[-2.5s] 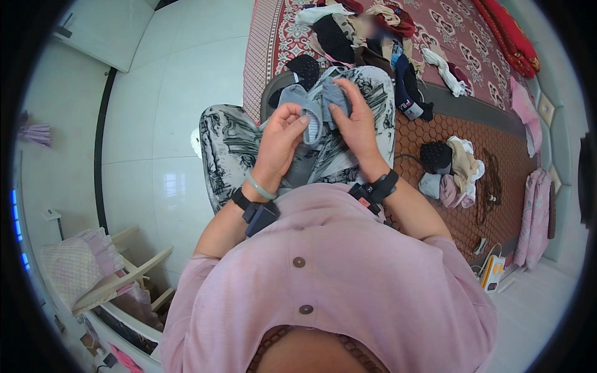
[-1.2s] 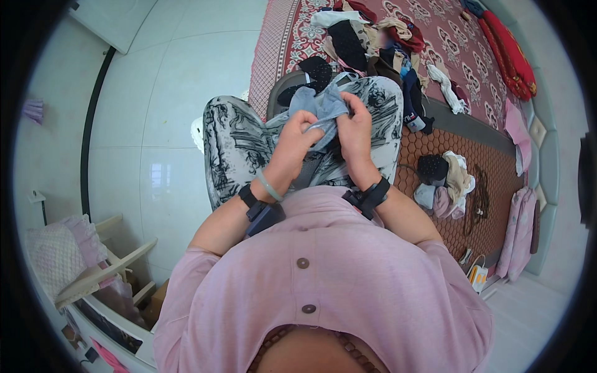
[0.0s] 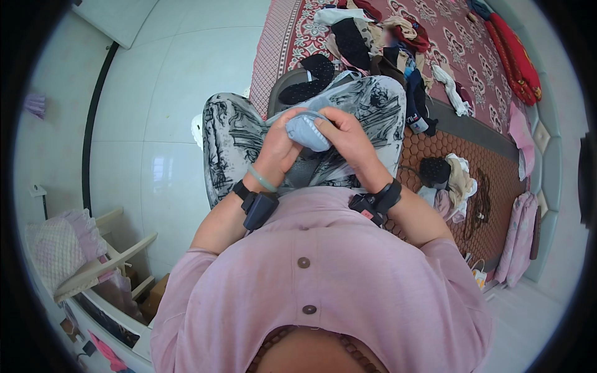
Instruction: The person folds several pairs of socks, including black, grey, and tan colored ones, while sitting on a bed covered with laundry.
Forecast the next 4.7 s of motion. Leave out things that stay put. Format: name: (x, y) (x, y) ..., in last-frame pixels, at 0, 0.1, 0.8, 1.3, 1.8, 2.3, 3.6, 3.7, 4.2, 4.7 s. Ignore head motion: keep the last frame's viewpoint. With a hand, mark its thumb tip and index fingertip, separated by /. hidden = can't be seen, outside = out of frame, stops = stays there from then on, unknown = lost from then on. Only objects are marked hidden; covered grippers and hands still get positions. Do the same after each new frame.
light blue-grey sock pair: (308, 131) (308, 132) (311, 123) (292, 163) (413, 138) (455, 147) (468, 149) stops
black sock with red dots: (351, 42) (351, 42) (351, 42) (351, 42) (351, 42) (351, 42) (351, 42) (351, 42) (351, 40) (307, 114)
left hand: (300, 113)/(308, 107) (298, 113)/(306, 107) (299, 110)/(309, 104) (306, 127)/(306, 128) (320, 131)/(323, 135) (319, 131)/(322, 136) (328, 134)/(332, 140) (328, 134)/(332, 139) (326, 131)/(332, 137) (293, 102)/(301, 102)
right hand: (319, 122)/(310, 124) (317, 122)/(312, 123) (326, 101)/(323, 104) (307, 146)/(294, 145) (425, 127)/(416, 125) (461, 144)/(468, 142) (454, 119)/(455, 112) (425, 87)/(424, 79) (349, 47)/(353, 44) (328, 112)/(322, 105)

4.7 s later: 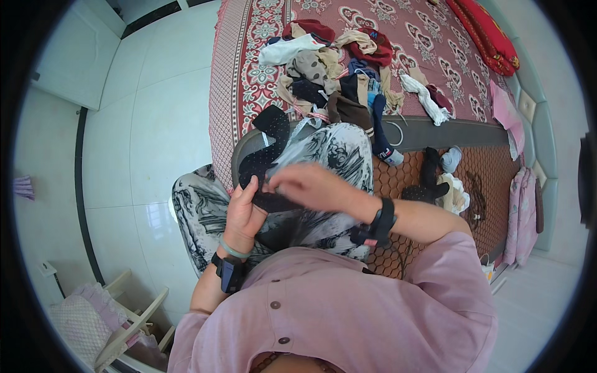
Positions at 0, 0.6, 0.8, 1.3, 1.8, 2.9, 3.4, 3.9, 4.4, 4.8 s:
black sock with red dots: (264, 194) (266, 199) (264, 197) (270, 206) (270, 203) (287, 207) (287, 208) (326, 240) (310, 242) (307, 225)
black sock with red dots: (310, 91) (316, 89) (328, 75) (337, 191) (324, 188) (302, 165) (299, 174) (290, 193) (288, 191) (288, 187)
left hand: (251, 175)/(260, 170) (260, 178)/(261, 175) (261, 177)/(263, 174) (273, 188)/(275, 176) (272, 188)/(274, 174) (299, 199)/(307, 180) (279, 183)/(295, 178) (328, 240)/(340, 230) (320, 218)/(327, 218) (306, 206)/(315, 197)
right hand: (284, 188)/(277, 181) (323, 87)/(319, 78) (350, 56)/(336, 55) (345, 161)/(338, 147) (333, 196)/(329, 182) (321, 158)/(317, 143) (323, 163)/(315, 149) (358, 227)/(352, 211) (338, 237)/(326, 230) (338, 226)/(318, 217)

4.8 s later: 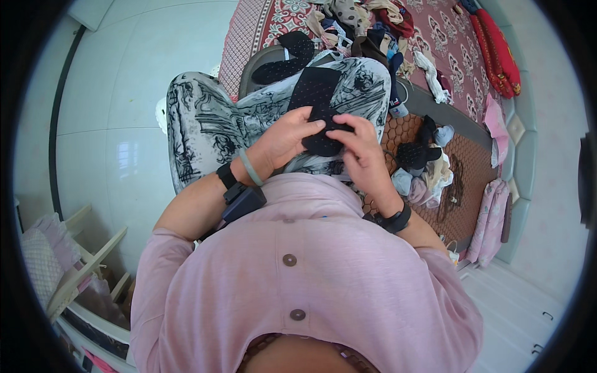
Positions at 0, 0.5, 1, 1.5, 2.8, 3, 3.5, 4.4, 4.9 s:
black sock with red dots: (324, 137) (328, 128) (319, 118) (303, 91) (303, 86) (302, 84) (300, 82) (294, 85) (279, 90)
black sock with red dots: (313, 93) (317, 89) (319, 86) (314, 82) (305, 81) (305, 81) (303, 79) (296, 84) (279, 90)
left hand: (322, 121)/(331, 116) (322, 121)/(330, 111) (312, 111)/(322, 98) (290, 83)/(293, 69) (298, 97)/(301, 74) (296, 95)/(296, 73) (298, 92)/(300, 80) (283, 89)/(285, 72) (265, 85)/(275, 72)
right hand: (349, 149)/(334, 133) (336, 131)/(338, 113) (351, 125)/(336, 109) (328, 65)/(329, 55) (307, 102)/(312, 91) (306, 103)/(311, 89) (304, 96)/(307, 86) (316, 80)/(316, 82) (305, 86)/(310, 86)

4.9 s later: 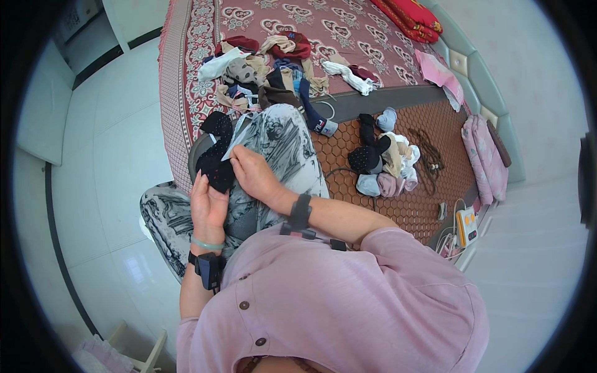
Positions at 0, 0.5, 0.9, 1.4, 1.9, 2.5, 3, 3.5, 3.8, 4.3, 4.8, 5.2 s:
black sock with red dots: (218, 173) (229, 178) (223, 184) (221, 193) (222, 172) (225, 173) (225, 187) (215, 230) (211, 212) (333, 146) (372, 166) (356, 188)
black sock with red dots: (218, 173) (229, 178) (223, 184) (221, 193) (222, 172) (225, 173) (225, 187) (215, 230) (211, 212) (333, 146) (372, 166) (356, 188)
left hand: (207, 174)/(209, 160) (215, 167)/(225, 164) (202, 167)/(212, 162) (207, 165)/(216, 161) (227, 170)/(227, 158) (230, 172)/(233, 166) (226, 168)/(227, 172) (248, 183)/(245, 180) (237, 177)/(238, 173) (223, 170)/(227, 167) stops
right hand: (234, 160)/(237, 158) (235, 160)/(236, 160) (228, 174)/(223, 174) (235, 187)/(225, 184) (243, 156)/(233, 157) (244, 154)/(237, 159) (238, 167)/(230, 169) (233, 221)/(223, 225) (236, 188)/(225, 197) (338, 141)/(331, 142) (380, 162)/(388, 158) (354, 175)/(365, 167)

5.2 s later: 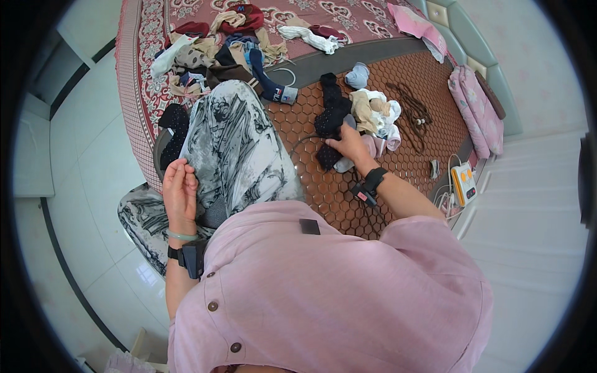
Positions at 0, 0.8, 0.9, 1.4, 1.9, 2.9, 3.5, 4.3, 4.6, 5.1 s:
black white-dotted sock bundle: (329, 122) (301, 125) (303, 126) (327, 114) (330, 115) (330, 115) (330, 115) hidden hidden hidden
navy FILA sock: (267, 84) (267, 84) (267, 84) (267, 84) (267, 84) (220, 101) (250, 163) (294, 140) stops
dark charcoal sock: hidden hidden hidden hidden hidden (217, 63) (217, 63) (226, 62) (233, 49) (304, 125)
left hand: (180, 164)/(184, 160) (180, 165)/(184, 161) (180, 164)/(184, 160) (181, 164)/(184, 159) (180, 165)/(184, 161) (183, 158)/(194, 151) (189, 162)/(193, 155) (197, 163)/(204, 158) stops
right hand: (329, 140)/(340, 131) (309, 130)/(307, 117) (310, 125)/(310, 119) (341, 110)/(343, 112) (299, 115)/(302, 112) (232, 91)/(224, 85) (275, 153)/(266, 153) (242, 64)/(241, 62) (257, 52)/(250, 48) (319, 110)/(316, 111)

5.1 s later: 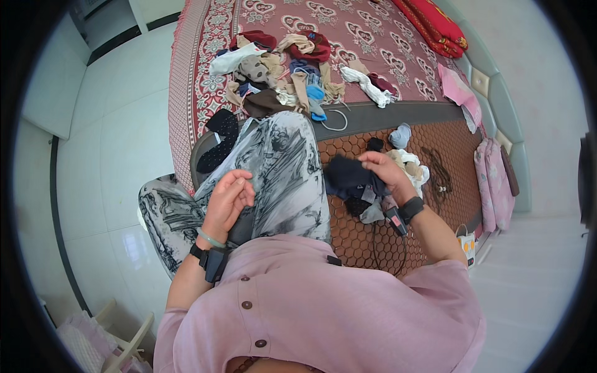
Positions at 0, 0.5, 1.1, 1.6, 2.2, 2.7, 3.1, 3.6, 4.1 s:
grey and bright blue sock: (315, 97) (319, 95) (338, 98) (365, 152) (358, 150) stops
slate blue sock: (304, 69) (304, 69) (304, 69) (304, 69) (302, 69) (305, 48) (260, 19) (215, 80) (222, 74)
thin pink strap: hidden hidden hidden hidden hidden hidden hidden (248, 79) (294, 57)
right hand: (361, 162)/(358, 162) (321, 104)/(323, 94) (345, 102)/(342, 92) (367, 147)/(360, 139) (311, 80)/(314, 73) (320, 40)/(315, 46) (288, 15)/(282, 11) (252, 71)/(245, 58) (297, 27)/(292, 32)

